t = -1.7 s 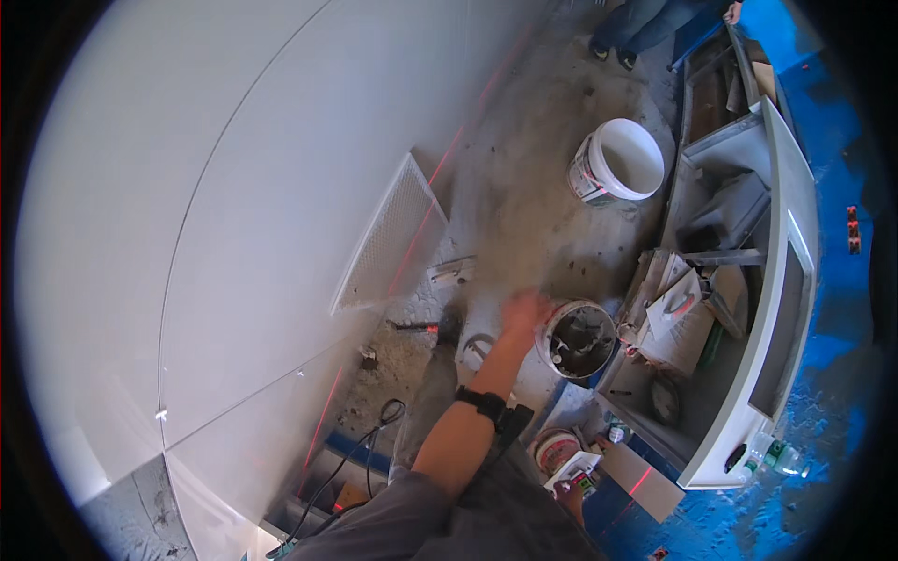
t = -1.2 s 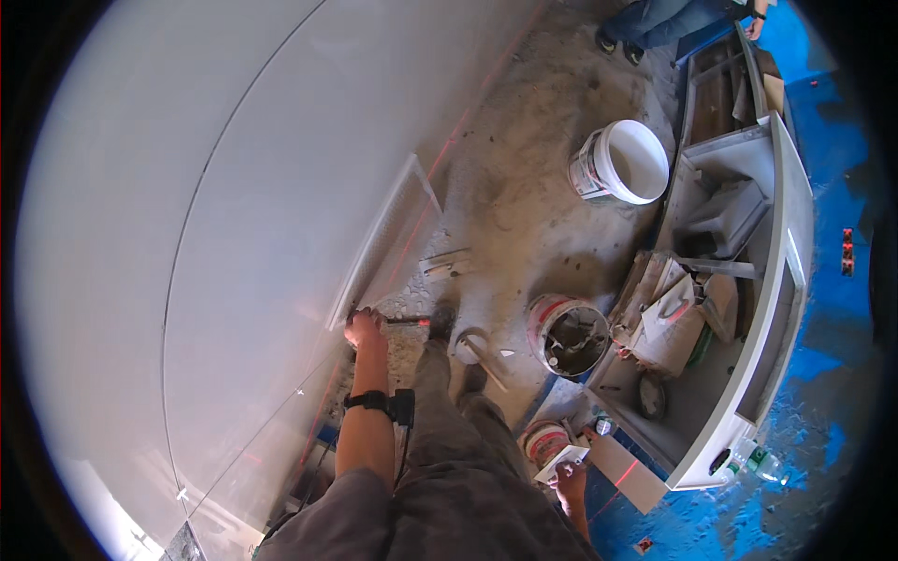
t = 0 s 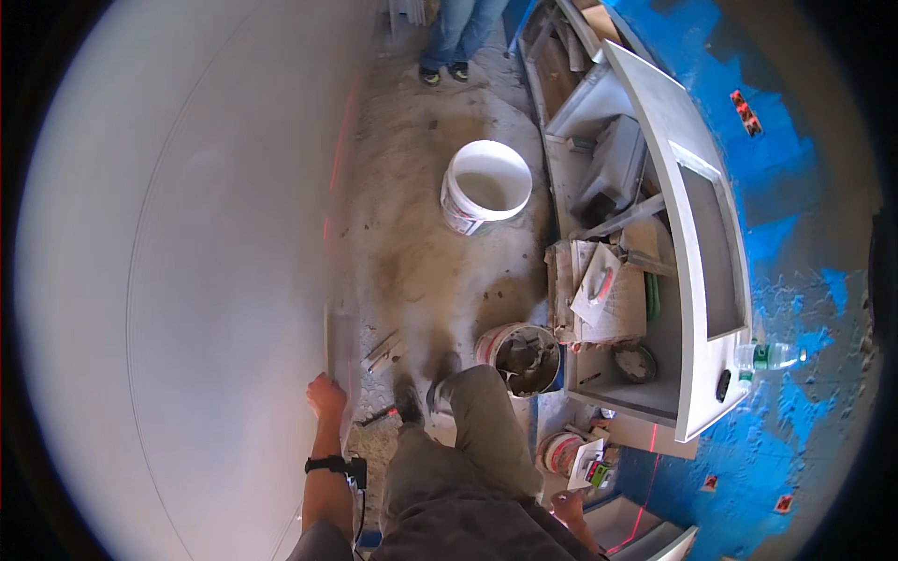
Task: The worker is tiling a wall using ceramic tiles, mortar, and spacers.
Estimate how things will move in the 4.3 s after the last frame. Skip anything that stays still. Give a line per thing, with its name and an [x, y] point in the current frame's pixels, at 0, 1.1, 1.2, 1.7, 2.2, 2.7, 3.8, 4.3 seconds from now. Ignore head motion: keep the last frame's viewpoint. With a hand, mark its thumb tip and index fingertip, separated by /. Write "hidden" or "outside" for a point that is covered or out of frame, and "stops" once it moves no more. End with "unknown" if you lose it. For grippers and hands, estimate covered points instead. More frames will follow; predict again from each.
large rectangular ceramic tile: [341, 358] [380, 226] [389, 214] [467, 194] [482, 193] [488, 203] [535, 213] [530, 210]
left hand: [334, 383]/[327, 382] [342, 155]/[286, 161] [339, 116]/[274, 122] [375, 111]/[366, 118] [386, 134]/[379, 143] [384, 131]/[367, 139] [403, 288]/[398, 271] [405, 290]/[397, 274]
right hand: [549, 499]/[551, 498] [454, 277]/[445, 286] [454, 271]/[444, 280] [567, 276]/[562, 286] [572, 254]/[569, 265] [579, 217]/[584, 221] [546, 278]/[533, 279] [541, 270]/[535, 270]

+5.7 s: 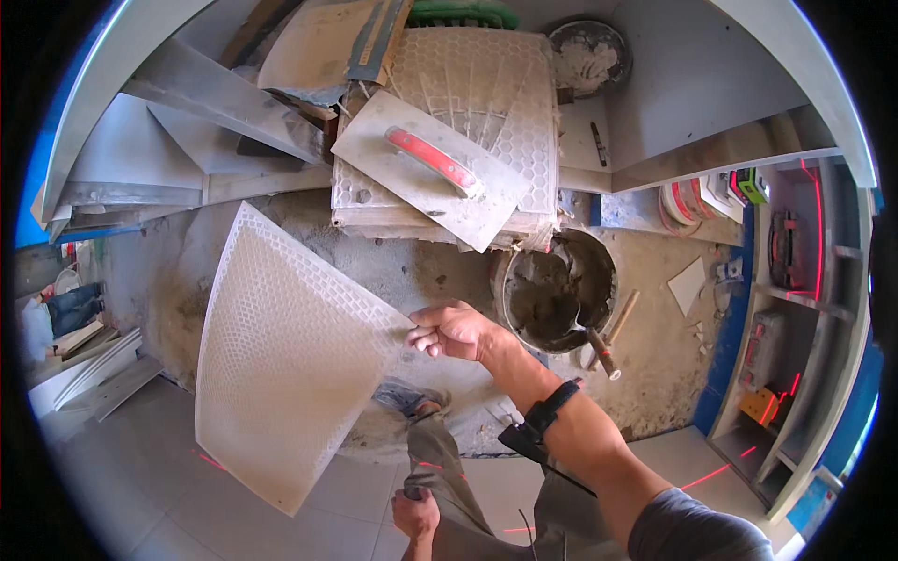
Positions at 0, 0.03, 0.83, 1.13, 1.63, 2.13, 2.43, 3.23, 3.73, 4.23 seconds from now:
large rectangular ceramic tile: [286, 353] [287, 353] [298, 352] [295, 342] [293, 340] [300, 339] [291, 351] [287, 350] [310, 334] [320, 338]
wooden-handled bricklaying trowel: [584, 331] [584, 331] [584, 331] [584, 331] [584, 331] [594, 330] [609, 321] [600, 311] [583, 291] [560, 308]
left hand: [423, 490]/[407, 494] [423, 491]/[407, 494] [361, 447]/[323, 442] [310, 372]/[257, 365] [307, 373]/[255, 360] [311, 362]/[260, 358] [309, 364]/[255, 359] [315, 366]/[260, 361] [302, 375]/[251, 367] [292, 379]/[247, 366]
right hand: [407, 313]/[405, 324] [408, 312]/[405, 323] [407, 317]/[399, 318] [402, 312]/[396, 321] [410, 319]/[403, 324] [599, 345]/[603, 343] [634, 348]/[634, 327] [624, 335]/[627, 325] [585, 309]/[593, 303] [558, 315]/[569, 321]

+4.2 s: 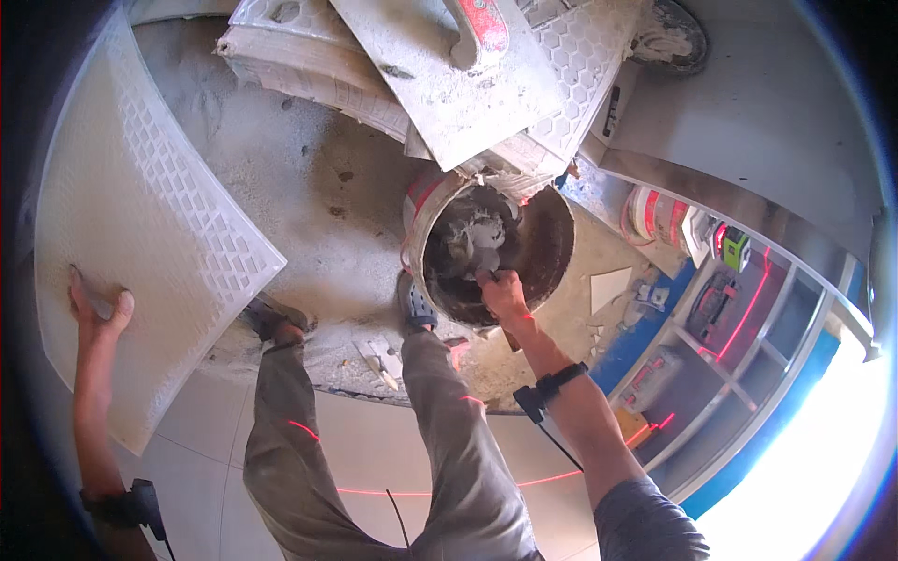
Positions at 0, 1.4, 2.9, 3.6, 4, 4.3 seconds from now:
wooden-handled bricklaying trowel: [487, 266] [497, 423] [517, 245] [501, 259] [499, 273] [496, 280]
left hand: [124, 293]/[79, 265] [136, 295]/[95, 266] [268, 467]/[242, 458] [244, 453]/[227, 443] [249, 453]/[234, 445] [257, 454]/[242, 451]
right hand: [480, 273]/[488, 283] [512, 459]/[521, 461] [507, 263]/[516, 266] [478, 266]/[473, 285] [481, 282]/[476, 303] [485, 297]/[480, 316]

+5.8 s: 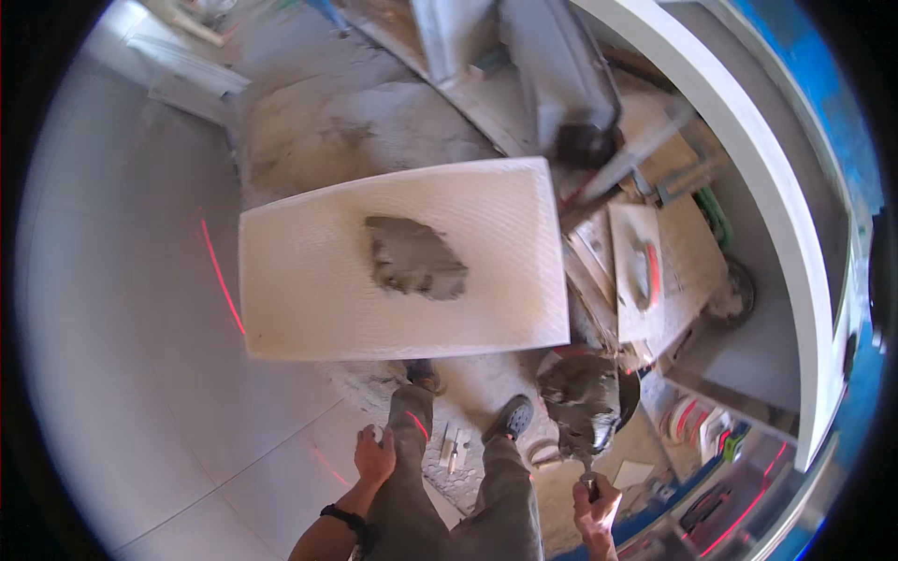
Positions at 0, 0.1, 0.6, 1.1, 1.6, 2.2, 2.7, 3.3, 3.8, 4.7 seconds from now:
large rectangular ceramic tile: [407, 262] [407, 262] [402, 270] [414, 256] [444, 255] [444, 255] [444, 255] [444, 255] [444, 255] [381, 273]
wooden-handled bricklaying trowel: [585, 442] [566, 418] [493, 322] [629, 455] [601, 411] [573, 399] [578, 392] [585, 406] [604, 450] [442, 247]
left hand: [389, 432]/[371, 426] [354, 414]/[333, 409] [284, 332]/[271, 327] [274, 362]/[270, 362] [292, 440]/[285, 427] [404, 438]/[366, 423] [380, 427]/[350, 407] [377, 435]/[359, 411] [403, 473]/[381, 453] [287, 379]/[272, 379]
right hand: [580, 485]/[583, 490] [557, 459]/[568, 457] [501, 390]/[518, 381] [621, 496]/[636, 494] [603, 430]/[607, 424] [564, 405]/[567, 414] [571, 396]/[567, 407] [580, 416]/[576, 425] [600, 473]/[602, 478] [464, 336]/[485, 324]

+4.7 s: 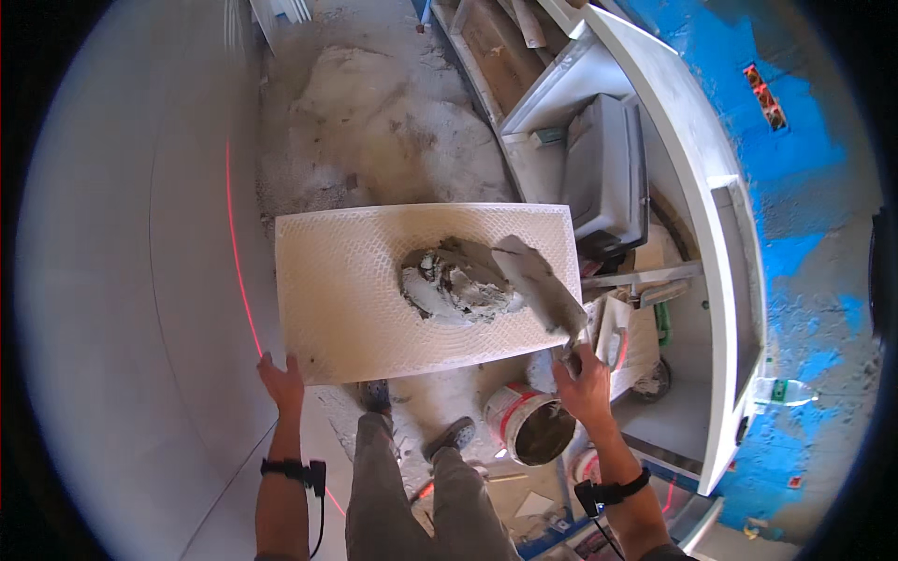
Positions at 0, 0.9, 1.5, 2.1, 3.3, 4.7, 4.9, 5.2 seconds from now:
large rectangular ceramic tile: [428, 288] [426, 294] [428, 296] [420, 292] [459, 297] [426, 293] stops
wooden-handled bricklaying trowel: [551, 302] [544, 308] [510, 351] [451, 300] [469, 317] [567, 347] [526, 337] [529, 345]
left hand: [289, 360]/[267, 354] [300, 351]/[289, 346] [294, 346]/[288, 345] [291, 352]/[288, 348] [316, 352]/[311, 350] [290, 352]/[280, 350] stops
right hand: [554, 363]/[566, 358] [533, 339]/[537, 339] [514, 373]/[519, 365] [448, 323]/[447, 334] [458, 359]/[464, 364] [566, 376]/[569, 377] [499, 352]/[493, 357] [525, 370]/[532, 375]

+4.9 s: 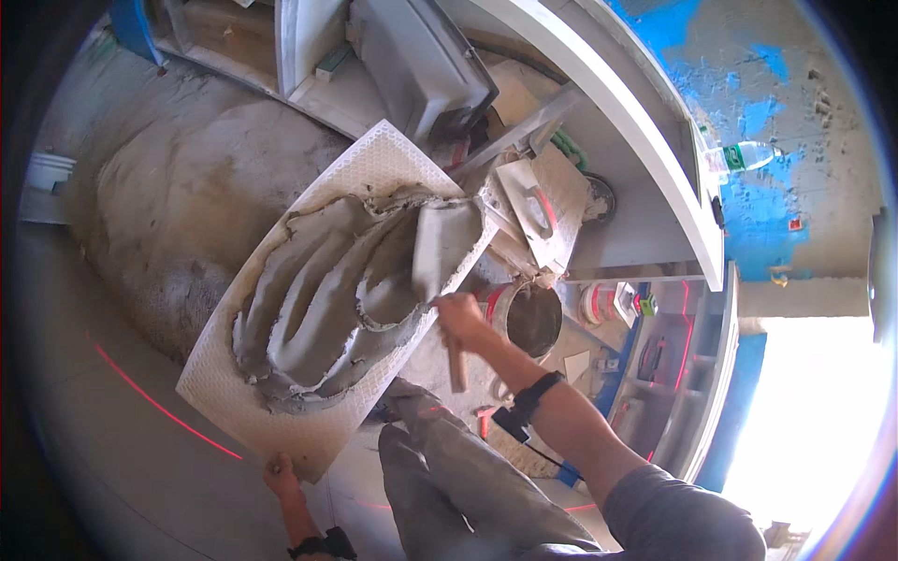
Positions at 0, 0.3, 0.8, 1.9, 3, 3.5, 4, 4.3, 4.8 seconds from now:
large rectangular ceramic tile: [337, 295] [337, 293] [328, 295] [318, 302] [301, 280] [312, 277] [313, 301] stops
wooden-handled bricklaying trowel: [442, 273] [450, 284] [494, 225] [518, 300] [498, 301] [511, 298] [494, 264] [512, 258] [457, 301]
left hand: [283, 451]/[275, 453] [282, 454]/[276, 456] [279, 455]/[273, 456] [273, 456]/[268, 458] [488, 247]/[474, 225] [475, 249]/[479, 225] [423, 378]/[420, 382] [416, 499]/[411, 497] [439, 499]/[426, 498]
right hand: [429, 309]/[429, 315] [464, 312]/[475, 308] [503, 246]/[509, 251] [522, 323]/[520, 333] [512, 331]/[516, 337] [524, 322]/[525, 331] [515, 298]/[522, 298] [536, 291]/[540, 286] [485, 336]/[487, 333]

